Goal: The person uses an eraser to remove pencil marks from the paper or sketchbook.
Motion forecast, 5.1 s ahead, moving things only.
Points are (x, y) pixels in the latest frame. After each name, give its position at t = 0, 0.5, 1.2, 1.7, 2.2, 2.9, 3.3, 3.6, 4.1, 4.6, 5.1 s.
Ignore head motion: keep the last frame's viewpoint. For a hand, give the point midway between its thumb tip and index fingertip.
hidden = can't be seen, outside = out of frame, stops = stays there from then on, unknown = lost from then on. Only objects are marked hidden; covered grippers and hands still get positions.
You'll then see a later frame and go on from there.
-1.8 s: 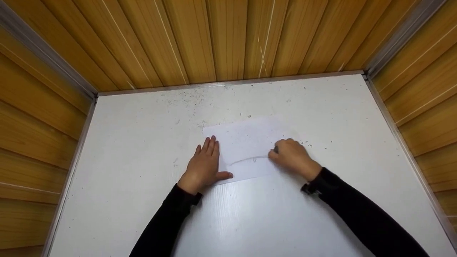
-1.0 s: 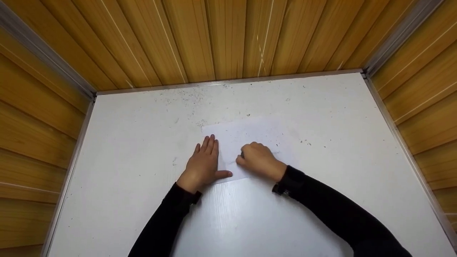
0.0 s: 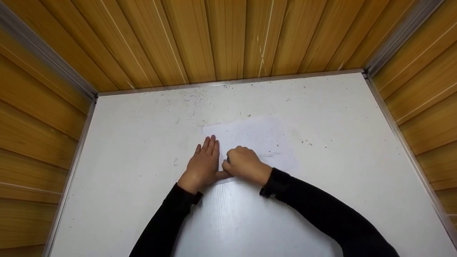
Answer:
small dark gray eraser: (228, 160) (282, 149) (229, 159) (281, 149) (278, 147) (274, 145) (230, 158) (256, 154) (262, 151) (241, 155) (278, 145)
right hand: (235, 167) (286, 157) (236, 167) (283, 158) unknown

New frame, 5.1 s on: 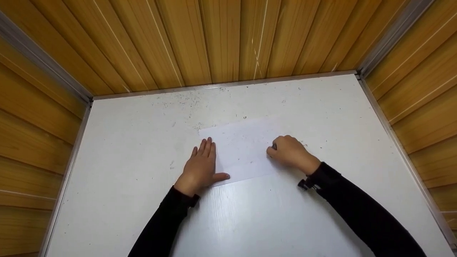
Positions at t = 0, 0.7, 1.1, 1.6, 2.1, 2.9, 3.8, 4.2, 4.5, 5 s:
small dark gray eraser: (274, 146) (260, 152) (264, 151) (237, 155) (272, 146) (273, 152) (259, 156) (269, 151) (223, 156) (274, 145)
right hand: (276, 156) (263, 161) (266, 160) (244, 163) (273, 155) (275, 160) (262, 164) (269, 160) (230, 164) (276, 153)

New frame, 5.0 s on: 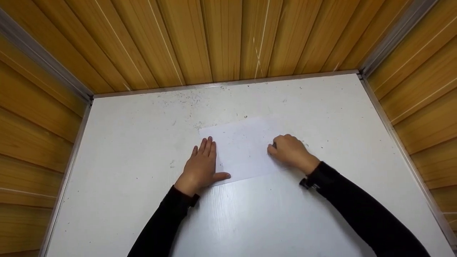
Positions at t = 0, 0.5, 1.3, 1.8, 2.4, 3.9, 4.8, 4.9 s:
small dark gray eraser: (275, 145) (238, 146) (272, 136) (226, 142) (275, 129) hidden (227, 152) (229, 152)
right hand: (276, 153) (243, 154) (275, 145) (232, 149) (277, 138) unknown

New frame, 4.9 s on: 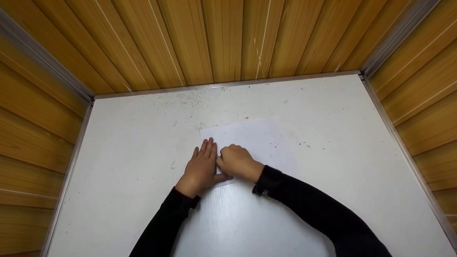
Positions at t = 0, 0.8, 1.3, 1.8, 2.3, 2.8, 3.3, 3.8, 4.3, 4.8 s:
small dark gray eraser: (230, 153) (253, 149) (254, 149) (265, 147) (244, 152) (262, 139) (238, 126) (254, 131) (243, 146) (233, 151)

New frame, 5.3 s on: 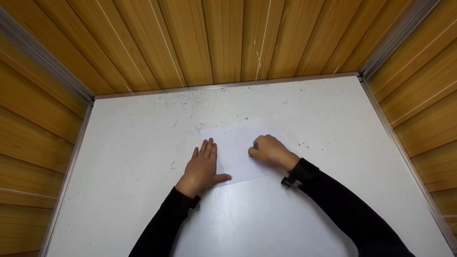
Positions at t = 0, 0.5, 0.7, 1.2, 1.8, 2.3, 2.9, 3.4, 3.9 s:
small dark gray eraser: (256, 146) (224, 153) (232, 145) (271, 136) (261, 152) (251, 155) (271, 152) (301, 132) (304, 130)
right hand: (259, 155) (232, 161) (237, 156) (273, 147) (265, 162) (258, 164) (275, 160) (303, 141) (304, 136)

